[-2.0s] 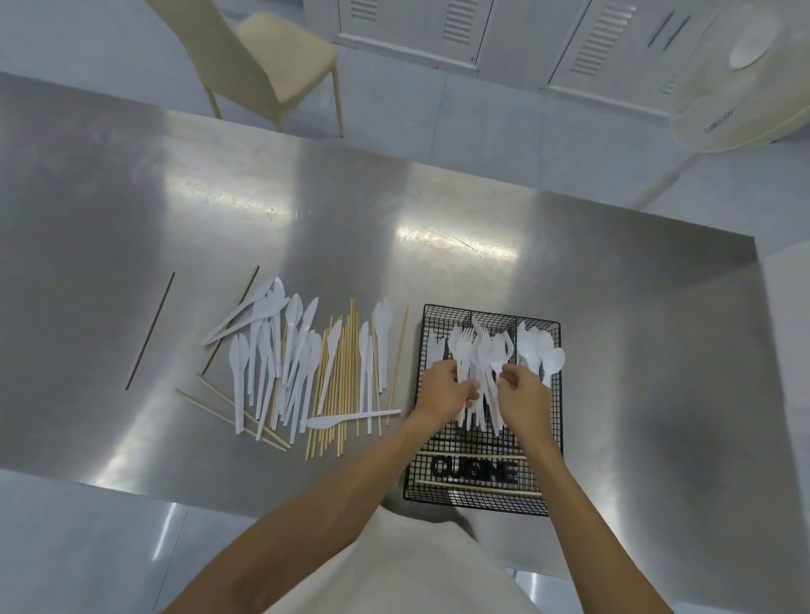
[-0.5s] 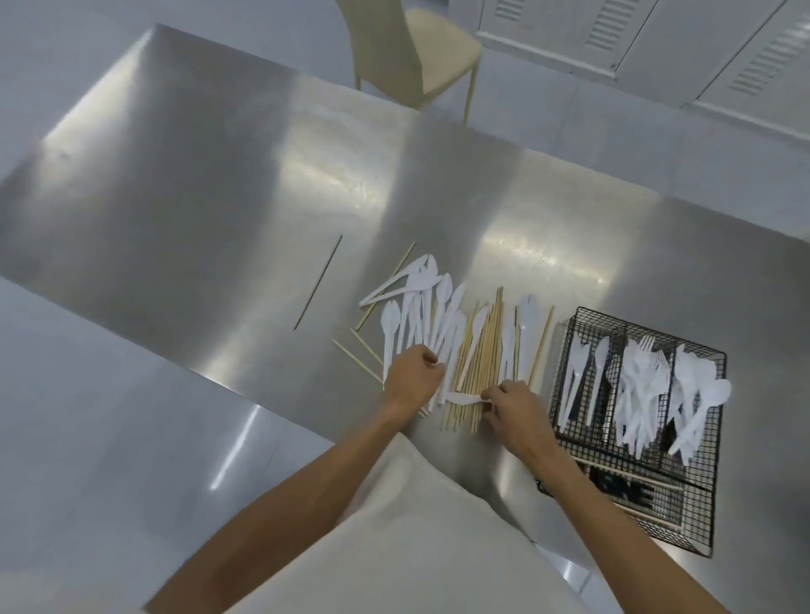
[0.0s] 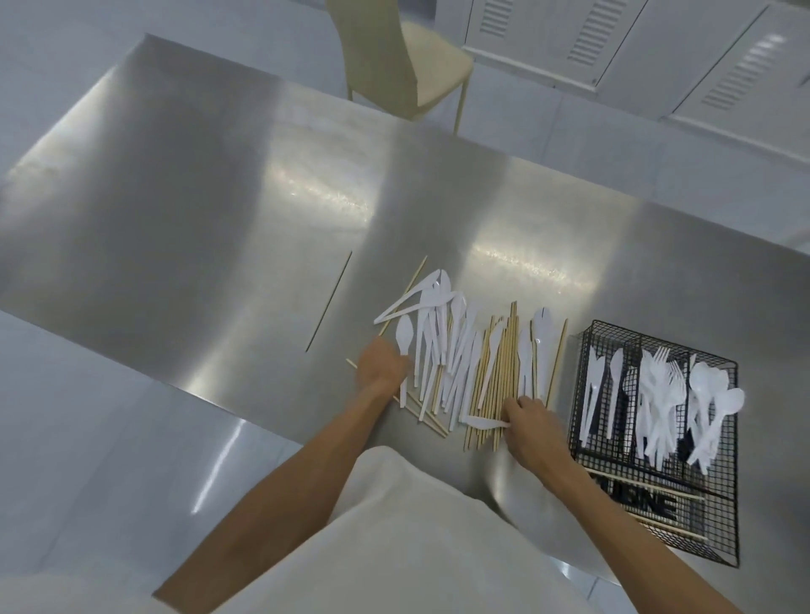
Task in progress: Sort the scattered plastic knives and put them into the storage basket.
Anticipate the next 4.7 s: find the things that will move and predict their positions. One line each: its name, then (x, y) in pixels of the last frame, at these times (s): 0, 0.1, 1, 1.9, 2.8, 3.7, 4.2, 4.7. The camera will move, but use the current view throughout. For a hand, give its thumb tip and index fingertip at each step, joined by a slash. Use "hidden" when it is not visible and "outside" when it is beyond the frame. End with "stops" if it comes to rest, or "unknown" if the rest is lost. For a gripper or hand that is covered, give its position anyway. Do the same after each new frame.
white plastic knife: (504, 425) (503, 425) (500, 362) hidden hidden hidden hidden hidden
white plastic knife: (389, 361) (388, 361) (399, 285) hidden hidden hidden hidden hidden
left hand: (404, 358)/(398, 366) (403, 360)/(398, 367) (412, 293)/(402, 294) (417, 295)/(410, 289) (495, 315)/(482, 327) (592, 372)/(588, 378) (620, 387)/(613, 392) (540, 380)/(536, 380)
right hand: (510, 428)/(506, 420) (508, 423)/(505, 419) (485, 359)/(493, 367) (469, 322)/(475, 328) (531, 337)/(526, 340) (617, 394)/(624, 386) (647, 414)/(646, 405) (574, 399)/(573, 391)

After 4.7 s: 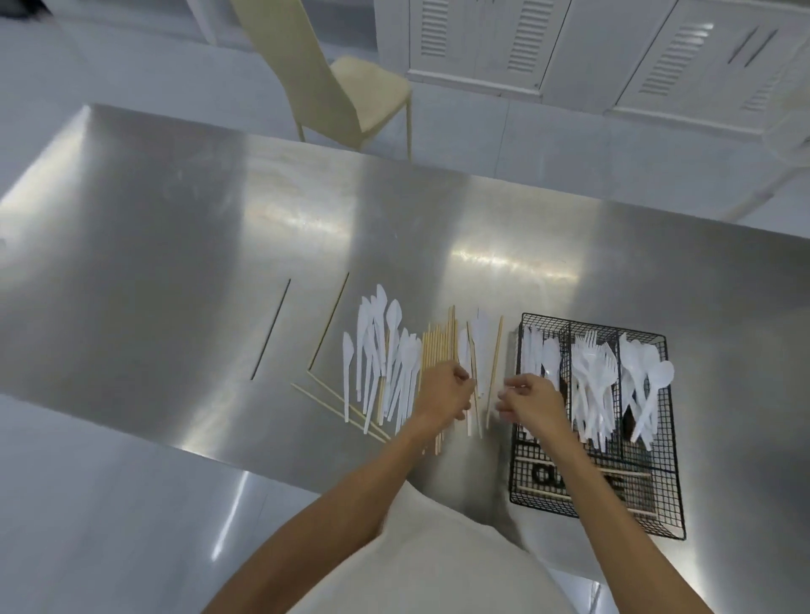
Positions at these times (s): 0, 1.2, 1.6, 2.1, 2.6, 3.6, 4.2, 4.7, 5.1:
white plastic knife: (347, 376) (355, 376) (348, 367) (345, 345) (347, 338) (452, 349) hidden hidden hidden
white plastic knife: hidden (403, 380) (407, 377) (399, 337) (397, 331) (503, 369) (517, 370) (523, 366) (548, 373)
left hand: (469, 379)/(467, 379) (355, 366)/(350, 374) (346, 364)/(344, 376) (357, 343)/(353, 349) (358, 339)/(356, 343) (463, 348)/(464, 355) (465, 372)/(459, 373) (476, 366)/(470, 371) (521, 364)/(525, 374)
right hand: (505, 393)/(505, 384) (401, 384)/(405, 394) (410, 381)/(415, 384) (391, 337)/(396, 343) (391, 333)/(397, 344) (503, 376)/(498, 372) (518, 384)/(509, 382) (520, 381)/(514, 379) (547, 382)/(540, 378)

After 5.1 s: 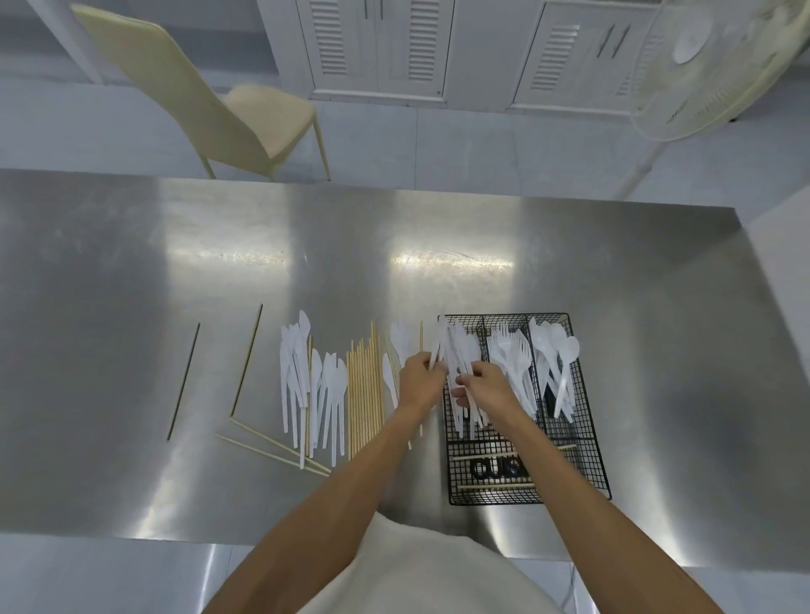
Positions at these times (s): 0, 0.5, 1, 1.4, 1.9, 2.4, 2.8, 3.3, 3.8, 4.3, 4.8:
white plastic knife: (466, 370) (483, 367) (490, 363) hidden hidden hidden hidden hidden hidden hidden hidden
white plastic knife: (394, 394) (394, 394) (394, 394) (394, 394) (394, 394) (391, 388) (396, 386) (347, 393) (345, 401) hidden hidden
white plastic knife: (402, 357) (402, 357) (402, 357) (402, 357) (402, 357) (399, 356) (403, 359) (405, 358) (401, 365) (402, 363) (370, 354)
left hand: (439, 366)/(443, 375) (450, 370)/(452, 378) (446, 381)/(454, 381) (444, 375)/(451, 379) (396, 392)/(386, 395) (394, 391)/(389, 398) (396, 393)/(391, 397) (352, 389)/(347, 391) (337, 406)/(335, 414) (323, 401)/(323, 412) (269, 380)/(275, 389)
right hand: (467, 378)/(461, 375) (480, 380)/(475, 383) (486, 375)/(483, 378) (471, 374)/(475, 366) (417, 370)/(415, 366) (403, 367)/(405, 366) (410, 374)/(408, 371) (409, 356)/(409, 360) (405, 371)/(405, 373) (401, 370)/(407, 369) (366, 349)/(367, 355)

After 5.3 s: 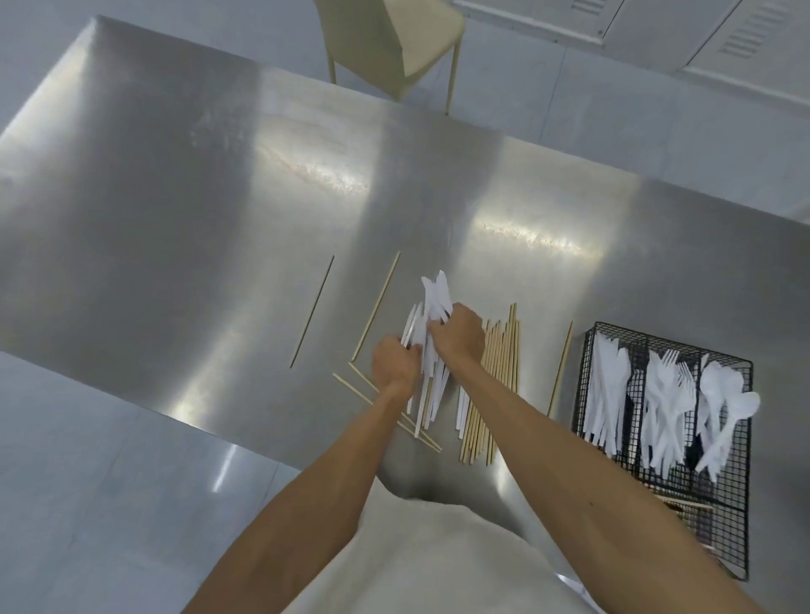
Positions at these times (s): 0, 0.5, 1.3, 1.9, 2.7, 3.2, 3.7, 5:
white plastic knife: hidden hidden (406, 363) (406, 363) (406, 363) (406, 363) (405, 363) (405, 320)
white plastic knife: hidden hidden (419, 331) (419, 331) (419, 331) (419, 331) (419, 331) (474, 327)
white plastic knife: hidden hidden (434, 320) (434, 320) (434, 320) (434, 320) (435, 318) (485, 326)
left hand: (416, 343)/(412, 348) (407, 335)/(407, 342) (461, 324)/(461, 330) (589, 378)/(597, 387) (599, 397)/(598, 404) (459, 374)/(453, 375) (405, 361)/(396, 365) (409, 323)/(402, 324)
right hand: (435, 319)/(443, 323) (433, 315)/(435, 323) (524, 320)/(519, 343) (621, 400)/(625, 388) (616, 390)/(614, 379) (495, 374)/(494, 370) (440, 328)/(441, 325) (477, 314)/(473, 329)

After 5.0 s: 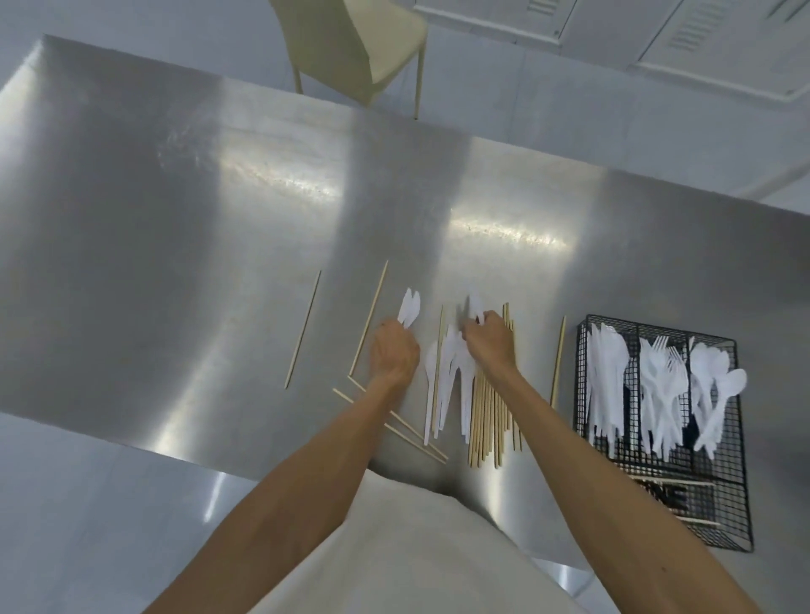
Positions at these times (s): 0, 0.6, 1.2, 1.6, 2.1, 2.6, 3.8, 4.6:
white plastic knife: (400, 329) (414, 370) hidden hidden hidden hidden hidden hidden
white plastic knife: (405, 329) (418, 373) hidden hidden hidden hidden hidden hidden
bunch of white plastic knives: (440, 384) (440, 384) (440, 384) (440, 384) (450, 383) (445, 377) (446, 376) (511, 382)
bunch of white plastic knives: (466, 387) (466, 387) (466, 387) (466, 387) (470, 386) (473, 381) (476, 377) (591, 380)
left hand: (404, 332)/(397, 333) (421, 372)/(419, 377) (438, 390)/(433, 401) (442, 378)/(433, 374) (451, 392)/(443, 384) (449, 391)/(440, 389) (450, 395)/(438, 387) (517, 393)/(515, 395)
right hand: (471, 317)/(468, 333) (443, 388)/(454, 387) (492, 383)/(487, 385) (476, 390)/(475, 391) (468, 395)/(475, 394) (467, 390)/(477, 390) (467, 394)/(474, 398) (586, 399)/(580, 395)

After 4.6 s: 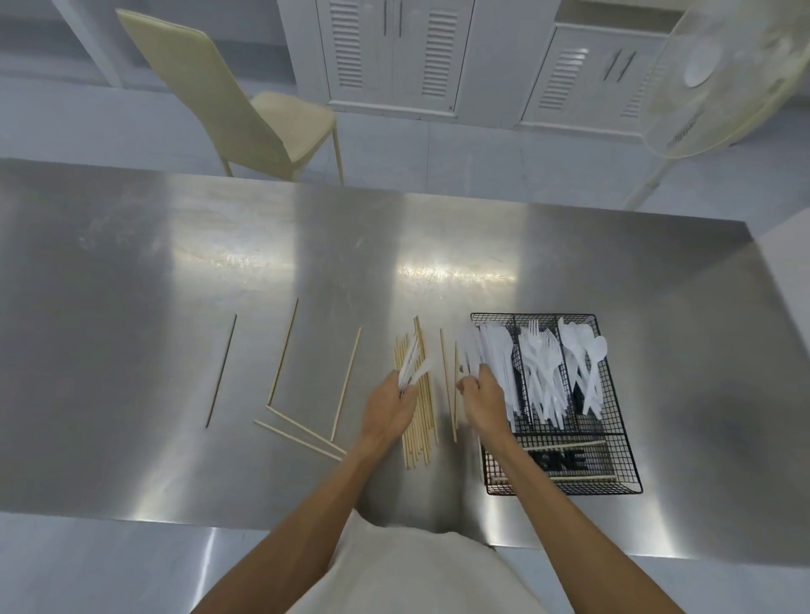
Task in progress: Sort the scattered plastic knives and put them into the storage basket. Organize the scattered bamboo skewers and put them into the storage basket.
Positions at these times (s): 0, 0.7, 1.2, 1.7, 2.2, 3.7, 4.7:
bamboo skewer: (283, 352) (283, 352) (283, 352) (283, 352) (283, 352) (281, 342) (219, 365)
bamboo skewer: (346, 384) (346, 384) (346, 384) (346, 384) (346, 384) (334, 380) (322, 425)
bunch of white plastic knives: (405, 377) (431, 379) (451, 370) (496, 366) stops
bunch of white plastic knives: (475, 365) (496, 365) stops
left hand: (409, 385)/(410, 389) (439, 385)/(443, 386) (461, 379)/(458, 385) (500, 380)/(502, 382) (500, 378)/(494, 377) (278, 338)/(269, 341) (211, 370)/(206, 373)
right hand: (469, 380)/(465, 378) (496, 375)/(492, 375) (501, 378)/(510, 377) (544, 394)/(539, 407) (525, 386)/(526, 402) (334, 375)/(340, 381) (302, 427)/(307, 428)

